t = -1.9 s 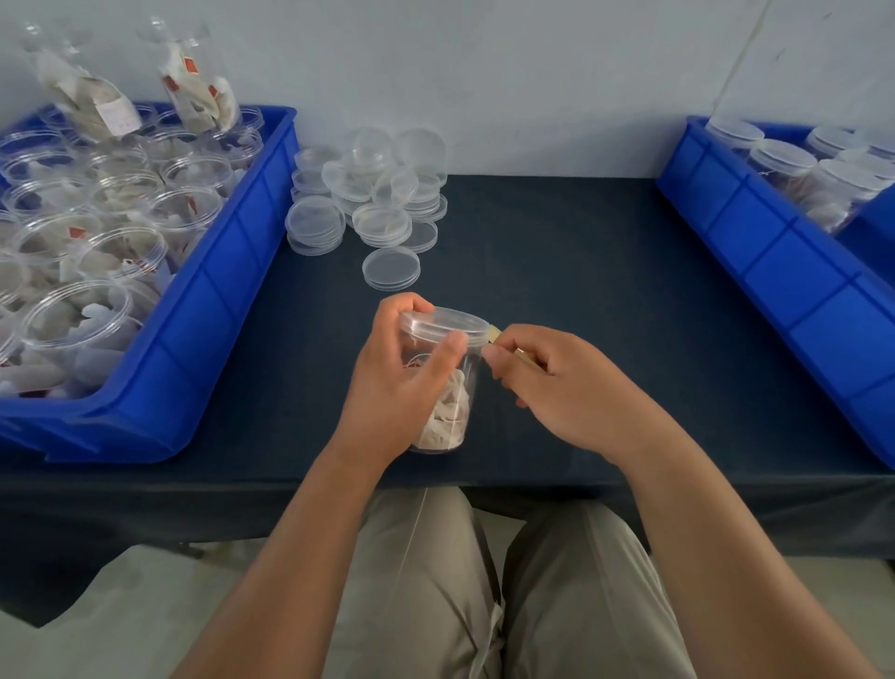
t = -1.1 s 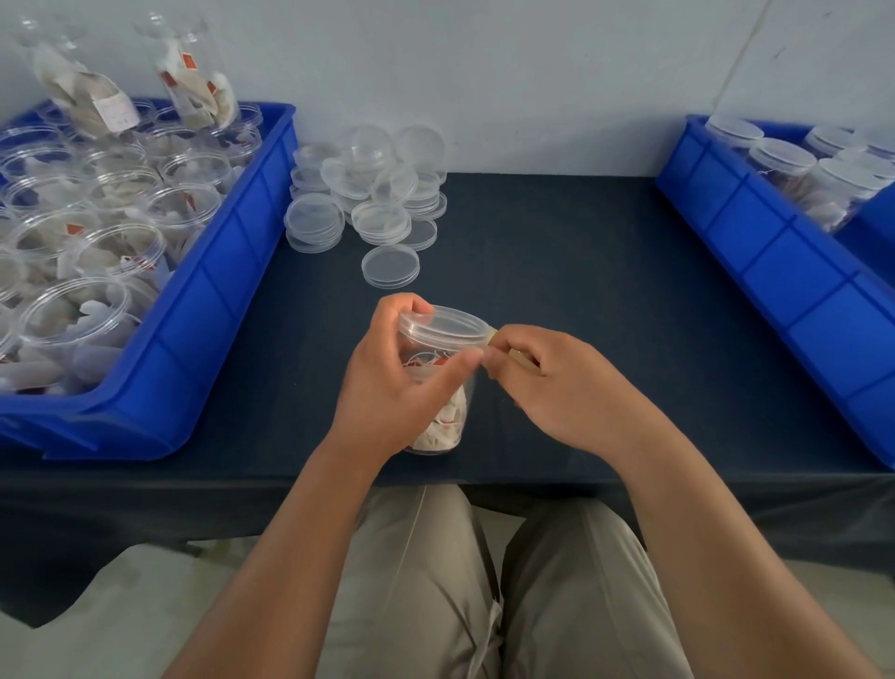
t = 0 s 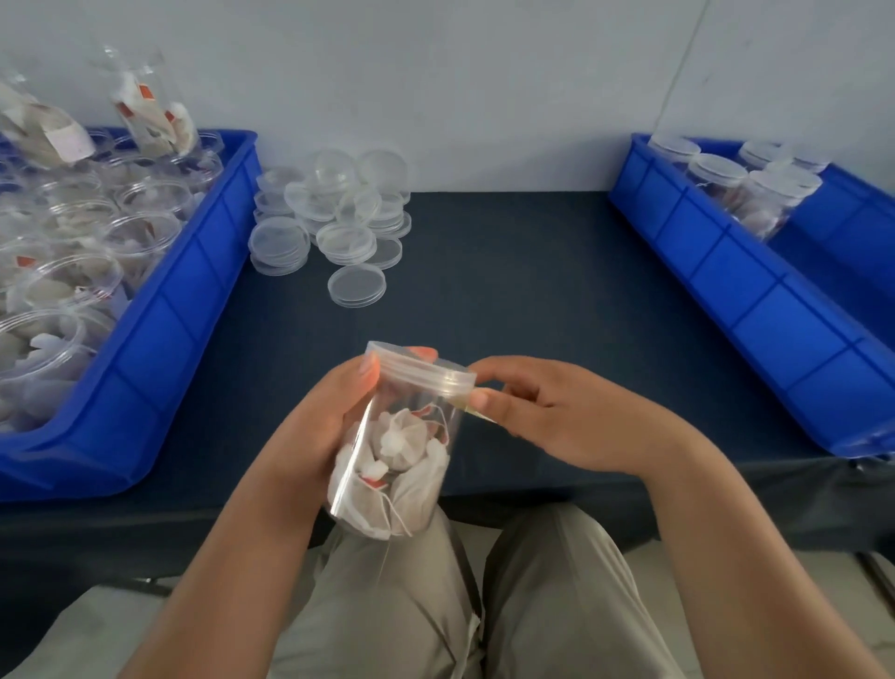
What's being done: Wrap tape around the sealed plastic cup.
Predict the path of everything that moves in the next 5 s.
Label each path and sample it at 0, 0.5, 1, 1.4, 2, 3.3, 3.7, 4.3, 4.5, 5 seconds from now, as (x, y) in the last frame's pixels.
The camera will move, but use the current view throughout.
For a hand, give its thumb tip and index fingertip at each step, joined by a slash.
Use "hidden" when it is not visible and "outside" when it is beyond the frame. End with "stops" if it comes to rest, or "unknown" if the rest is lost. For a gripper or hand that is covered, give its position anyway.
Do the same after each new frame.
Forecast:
clear plastic cup of tea bags: (401, 442) (424, 413) (396, 428) (399, 450) (414, 440) (399, 441) (413, 422) (407, 414) (402, 424) (406, 453)
yellowish tape roll: (492, 407) (503, 394) (493, 390) (498, 401) (503, 405) (503, 385) (520, 387) (503, 395) (511, 389) (506, 395)
left hand: (386, 355)/(430, 364) (399, 347)/(403, 312) (408, 341)/(406, 338) (381, 343)/(430, 370) (380, 340)/(409, 352) (390, 354)/(429, 360) (396, 355)/(418, 334) (440, 364)/(392, 299) (432, 363)/(396, 308) (394, 347)/(430, 360)
right hand: (468, 385)/(452, 390) (469, 375)/(463, 372) (490, 379)/(467, 361) (476, 383)/(450, 369) (480, 387)/(458, 385) (467, 368)/(440, 354) (472, 384)/(466, 355) (468, 399)/(460, 358) (489, 395)/(472, 360) (477, 381)/(459, 366)

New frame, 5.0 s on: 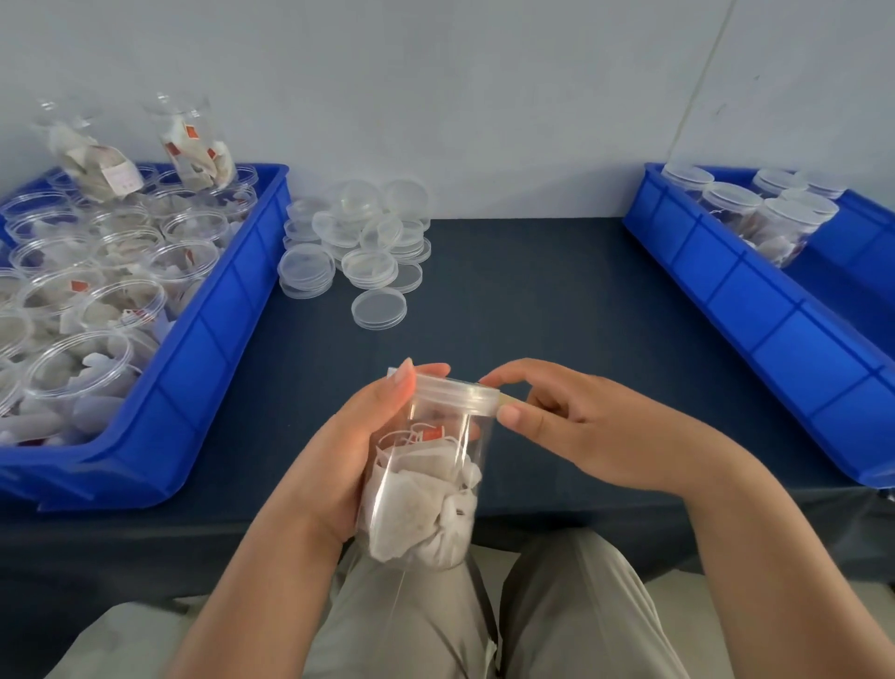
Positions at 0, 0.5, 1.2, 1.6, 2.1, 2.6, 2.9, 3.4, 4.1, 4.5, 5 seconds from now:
clear plastic cup of tea bags: (429, 472) (427, 448) (428, 442) (423, 458) (427, 448) (426, 443) (418, 443) (426, 432) (479, 456) (421, 457) (406, 445)
yellowish tape roll: (526, 417) (525, 414) (527, 426) (540, 419) (534, 417) (522, 425) (516, 427) (513, 420) (567, 382) (532, 401) (523, 405)
left hand: (422, 370)/(452, 383) (406, 358)/(428, 355) (483, 404)/(423, 335) (442, 378)/(427, 350) (466, 425)/(432, 348) (490, 427)/(418, 335) (480, 422)/(411, 334) (493, 417)/(418, 338) (540, 487)/(468, 382) (466, 431)/(405, 360) (445, 411)/(389, 347)
right hand: (499, 403)/(480, 389) (477, 408)/(455, 378) (491, 400)/(466, 384) (510, 411)/(495, 415) (497, 406)/(488, 417) (486, 419)/(473, 427) (493, 424)/(460, 432) (491, 413)/(473, 425) (522, 355)/(519, 371) (477, 410)/(475, 364) (458, 429)/(474, 389)

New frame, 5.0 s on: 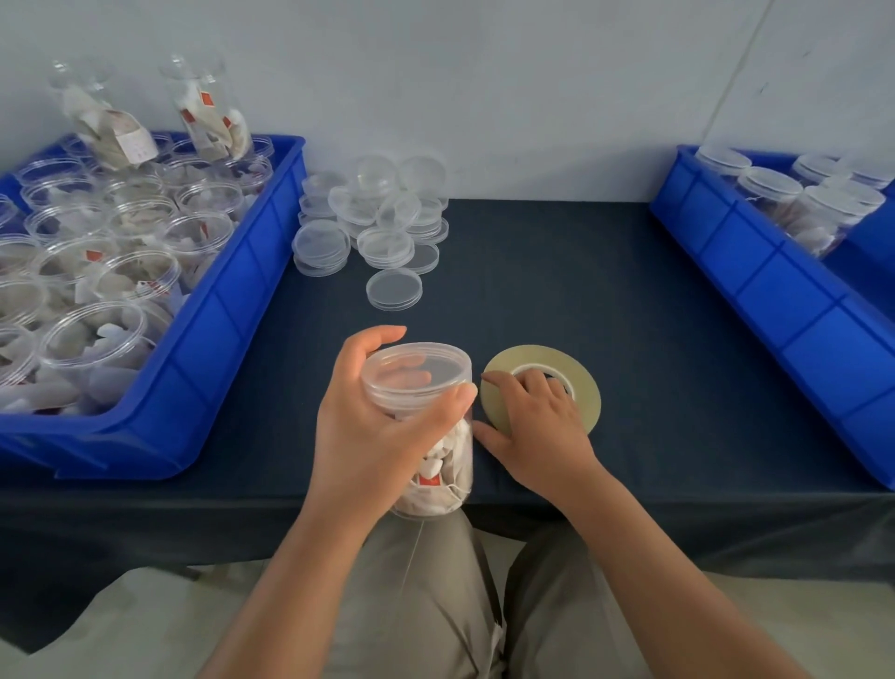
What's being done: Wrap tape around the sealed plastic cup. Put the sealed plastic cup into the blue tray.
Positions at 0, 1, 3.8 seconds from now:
clear plastic cup of tea bags: (424, 431) (453, 458) hidden
left hand: (466, 398)/(408, 329) (473, 380)/(447, 348) unknown
right hand: (473, 415)/(489, 375) (496, 387)/(483, 334) unknown

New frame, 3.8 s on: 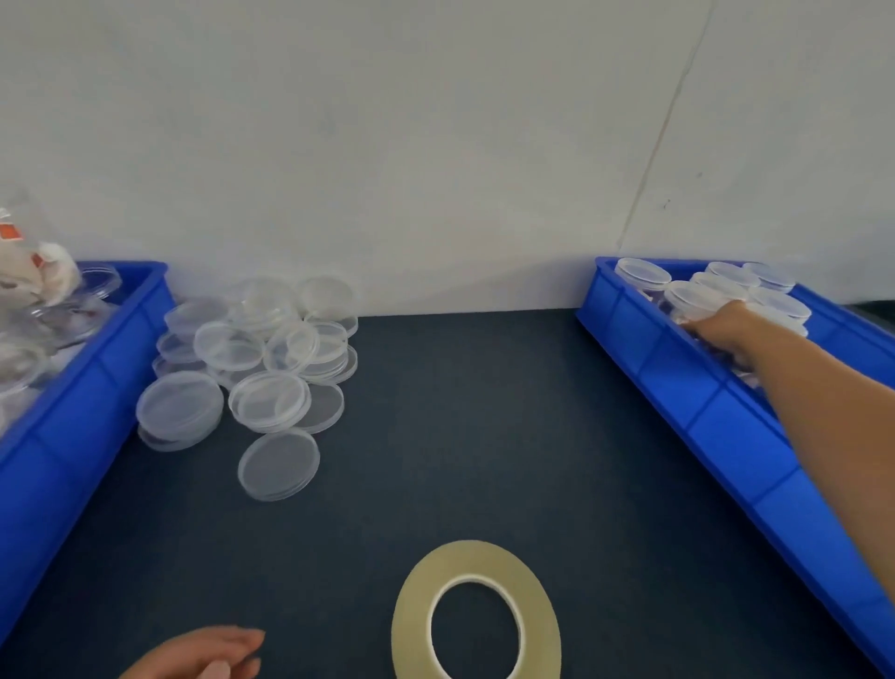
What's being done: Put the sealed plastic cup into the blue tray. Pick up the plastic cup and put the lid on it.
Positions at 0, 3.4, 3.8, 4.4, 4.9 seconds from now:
clear plastic cup of tea bags: (21, 252) (359, 604) (343, 659) (346, 661) outside
round translucent plastic lid: (278, 465) (276, 464) (251, 553) (295, 678) outside

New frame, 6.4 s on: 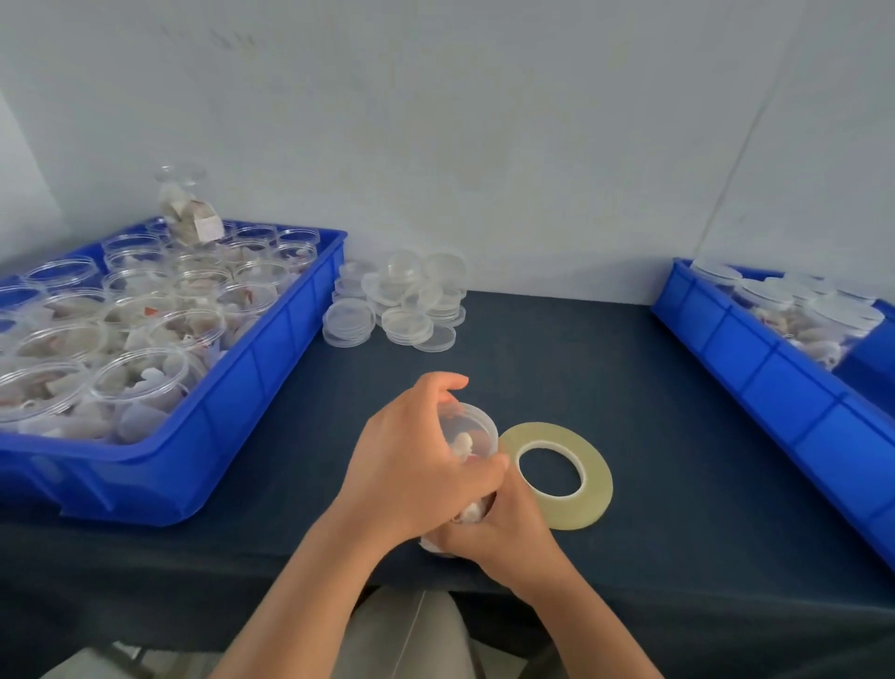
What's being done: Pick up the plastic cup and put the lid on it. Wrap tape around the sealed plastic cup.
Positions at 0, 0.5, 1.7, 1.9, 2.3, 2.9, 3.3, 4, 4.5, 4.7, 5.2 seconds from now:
yellowish tape roll: (551, 473) (551, 473) (555, 497) (570, 531) (548, 538) (527, 544) (540, 539) (547, 478) (531, 460) stops
clear plastic cup of tea bags: (457, 479) (458, 483) (439, 455) (439, 455) (439, 455) (439, 455) (439, 455) (439, 455) (449, 467) stops
round translucent plastic lid: (456, 433) (467, 438) (441, 421) (441, 421) (441, 421) (441, 421) (441, 421) (441, 421) (452, 411) (451, 415) (457, 418)
left hand: (504, 464)/(472, 379) (506, 470)/(493, 369) (511, 502)/(489, 451) (539, 546)/(526, 488) (494, 495)/(494, 489) (501, 512)/(491, 508) (502, 508)/(500, 516) (449, 468)/(430, 411) (458, 423)/(433, 369) (458, 426)/(445, 393) (503, 459)/(449, 403)
right hand: (425, 519)/(446, 461) (422, 518)/(432, 471) (558, 536)/(558, 539) (560, 599)/(562, 584) (543, 600)/(545, 579) (519, 560)/(490, 516) (517, 536)/(487, 531) (537, 484)/(515, 487) (500, 446)/(493, 462) (497, 440)/(495, 465) (505, 445)/(494, 459)

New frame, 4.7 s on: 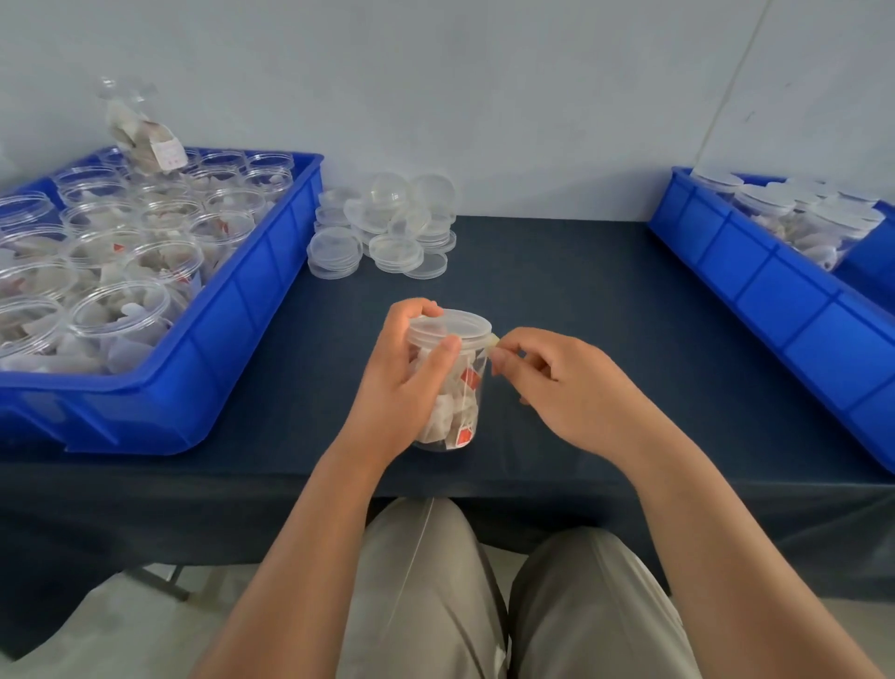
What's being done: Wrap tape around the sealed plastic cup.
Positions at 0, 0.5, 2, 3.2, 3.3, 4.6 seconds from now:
yellowish tape roll: (527, 364) (534, 367) (538, 373) (534, 400) (528, 404) (541, 411)
clear plastic cup of tea bags: (447, 382) (451, 384) (436, 420) (440, 421) (435, 424) (443, 423)
round translucent plastic lid: (449, 328) (455, 331) (453, 352) (448, 353) (445, 356) (453, 357)
left hand: (456, 338)/(441, 306) (503, 367)/(446, 317) (436, 334)/(447, 321) (472, 361)/(427, 320) (461, 360)/(422, 324) (479, 383)/(431, 340)
right hand: (497, 350)/(495, 375) (505, 356)/(494, 371) (515, 354)/(488, 354) (520, 391)/(498, 368) (535, 395)/(511, 372) (514, 401)/(498, 373)

